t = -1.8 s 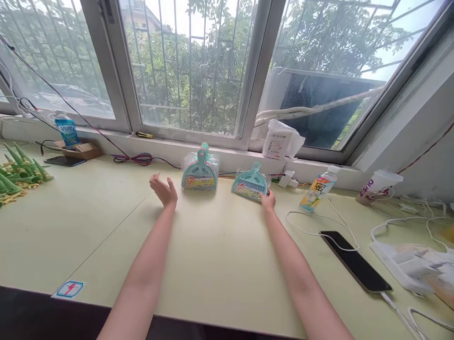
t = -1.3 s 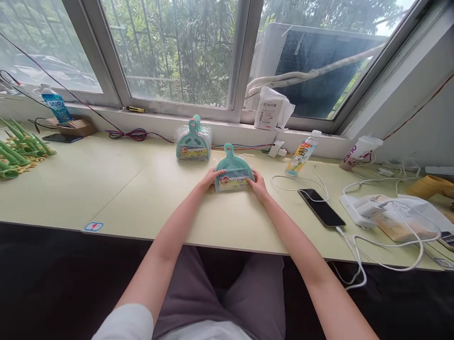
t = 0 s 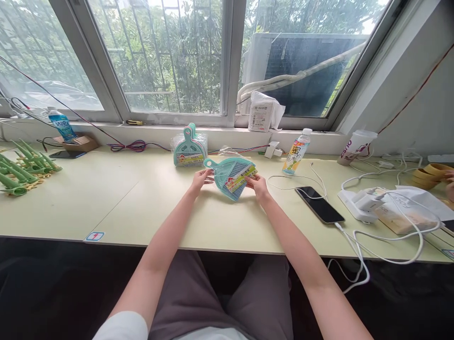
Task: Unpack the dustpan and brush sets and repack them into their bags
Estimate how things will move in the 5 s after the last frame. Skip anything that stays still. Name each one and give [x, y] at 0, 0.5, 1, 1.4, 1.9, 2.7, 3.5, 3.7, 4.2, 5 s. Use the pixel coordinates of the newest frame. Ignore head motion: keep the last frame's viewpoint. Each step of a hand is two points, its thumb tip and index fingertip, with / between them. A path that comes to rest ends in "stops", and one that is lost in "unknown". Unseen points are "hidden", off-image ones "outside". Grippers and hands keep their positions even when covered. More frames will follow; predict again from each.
teal dustpan: [231, 176] [250, 168] [247, 167] [222, 172] [226, 182] [228, 185] [222, 187] [236, 196] [248, 199] [249, 202]
small teal hand brush: [232, 177] [249, 169] [247, 168] [223, 174] [226, 183] hidden [257, 190] [248, 192] [250, 197] [251, 200]
yellow printed label card: [240, 178] [258, 172] [254, 172] [244, 175] [286, 186] stops
clear plastic bag: [221, 168] [155, 168] [162, 181] stops
left hand: [211, 168]/[213, 172] [157, 182]/[145, 175] [198, 162]/[195, 156] [214, 170]/[212, 170] [217, 171]/[217, 178] [215, 174]/[219, 180] [208, 179]/[206, 182] [225, 184]/[224, 191] [228, 190]/[233, 183] [226, 190]/[230, 194]
right hand: [243, 177]/[246, 174] [260, 173]/[264, 173] [256, 172]/[260, 172] [245, 174]/[242, 180] [277, 166]/[266, 170] unknown

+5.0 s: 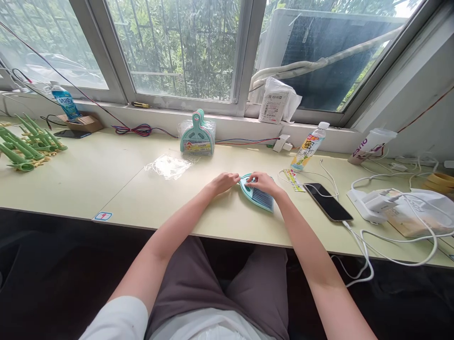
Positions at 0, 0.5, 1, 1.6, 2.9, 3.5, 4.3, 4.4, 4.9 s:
teal dustpan: [255, 194] [251, 177] [232, 165] [234, 168] [237, 165] [238, 166] [239, 161] [243, 160] [248, 162]
small teal hand brush: [258, 192] [251, 176] [232, 165] [233, 168] [237, 165] [237, 165] [238, 160] [243, 159] [249, 161]
yellow printed label card: [294, 180] [294, 180] [297, 179] [274, 164] [240, 173] [241, 174] [243, 169] [248, 166] [254, 167]
clear plastic bag: [169, 166] [169, 166] [169, 166] [169, 166] [169, 166] [169, 166] [169, 166] [169, 166] [179, 167]
left hand: [233, 180]/[236, 184] [237, 166]/[238, 157] [222, 166]/[222, 163] [228, 168]/[228, 166] [232, 174]/[235, 163] [232, 174]/[234, 165] [233, 167]/[234, 159] [229, 160]/[229, 155] [203, 165]/[208, 166]
right hand: [246, 184]/[248, 184] [251, 168]/[253, 168] [282, 175]/[285, 171] [266, 166]/[260, 160] [255, 170]/[246, 166] [256, 171]/[248, 169] [243, 171]/[243, 169] [246, 170]/[247, 168] [251, 170]/[253, 168]

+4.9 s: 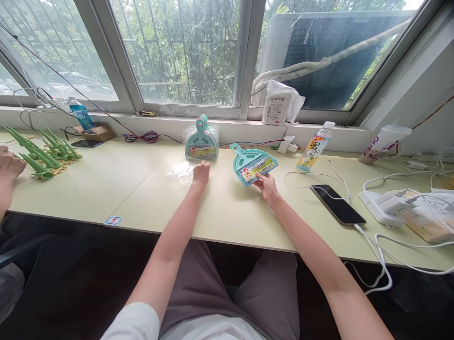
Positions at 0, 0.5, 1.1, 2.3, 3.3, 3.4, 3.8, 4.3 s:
teal dustpan: [253, 164] [252, 166] [239, 175] [243, 169] [251, 159] stops
small teal hand brush: [253, 163] [252, 165] [238, 174] [242, 168] [251, 159] stops
yellow printed label card: [258, 170] [257, 171] [246, 177] [250, 173] [257, 167] [255, 167] stops
clear plastic bag: [184, 172] [206, 162] [202, 160] [211, 151] [242, 148] [240, 149] [243, 153] [245, 155]
left hand: [208, 169]/[212, 170] [218, 171]/[220, 174] [206, 172]/[209, 174] [212, 168]/[218, 157] [219, 155]/[215, 149] [223, 155]/[226, 150] [237, 165]/[241, 162] [245, 172]/[235, 159]
right hand: [256, 172]/[258, 171] [256, 174]/[257, 171] [246, 180]/[246, 177] [248, 175]/[249, 174] [254, 170]/[255, 168] stops

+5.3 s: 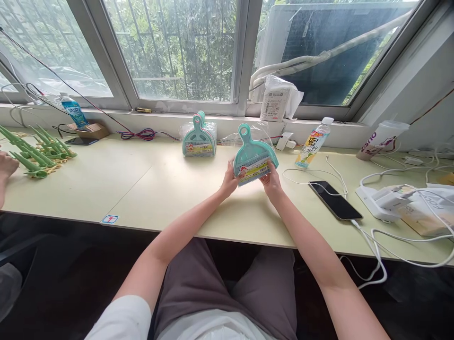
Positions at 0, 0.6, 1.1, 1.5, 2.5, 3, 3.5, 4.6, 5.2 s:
teal dustpan: [253, 158] [249, 155] [254, 155] [253, 157] [248, 156] [248, 155] [231, 155] [243, 161] [237, 160]
small teal hand brush: [253, 160] [249, 156] [254, 156] [253, 157] [248, 156] [248, 156] [231, 155] [243, 162] [237, 161]
yellow printed label card: [254, 170] [252, 166] [256, 164] [255, 166] [251, 164] [251, 165] [233, 163] [243, 174] [235, 170]
clear plastic bag: [250, 151] [250, 151] [254, 152] [253, 156] [248, 160] [248, 161] [231, 158] [243, 163] [237, 162]
left hand: [247, 172]/[239, 155] [238, 163]/[231, 152] [241, 164]/[241, 159] [245, 168]/[243, 164] [241, 167]/[242, 162] [240, 168]/[238, 159] [221, 160]/[225, 159] [236, 173]/[239, 167] [222, 168]/[219, 161]
right hand: [268, 161]/[265, 162] [258, 165]/[259, 161] [260, 164]/[263, 161] [260, 165]/[261, 164] [257, 165]/[257, 161] [258, 166]/[256, 163] [259, 167]/[260, 155] [258, 166]/[264, 161] [248, 171]/[250, 169]

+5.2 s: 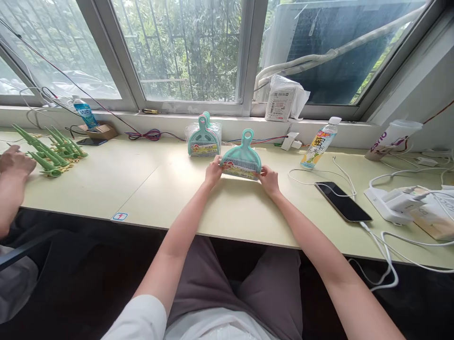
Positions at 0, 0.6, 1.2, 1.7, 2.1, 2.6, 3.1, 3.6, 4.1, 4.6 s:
teal dustpan: [242, 160] [201, 144] stops
small teal hand brush: [242, 161] [201, 146] stops
yellow printed label card: [240, 170] [201, 155] [201, 152] stops
clear plastic bag: [242, 161] [202, 145] [201, 143] stops
black smartphone: [343, 202] [343, 202] [343, 202] [343, 202] [343, 202] [335, 193] [332, 208] [309, 209] [314, 215] [314, 215]
left hand: [227, 168]/[224, 161] [189, 156]/[184, 148] [188, 149]/[185, 150] [187, 145]/[183, 142] [198, 151]/[198, 148] [202, 159]/[204, 159] stops
right hand: [253, 170]/[255, 169] [215, 156]/[216, 154] [215, 149]/[217, 146] [227, 148]/[227, 146] [286, 176]/[286, 172] [328, 198]/[351, 188] [324, 211]/[348, 202] [301, 209]/[321, 201] [339, 199]/[320, 204] [327, 199]/[315, 206]

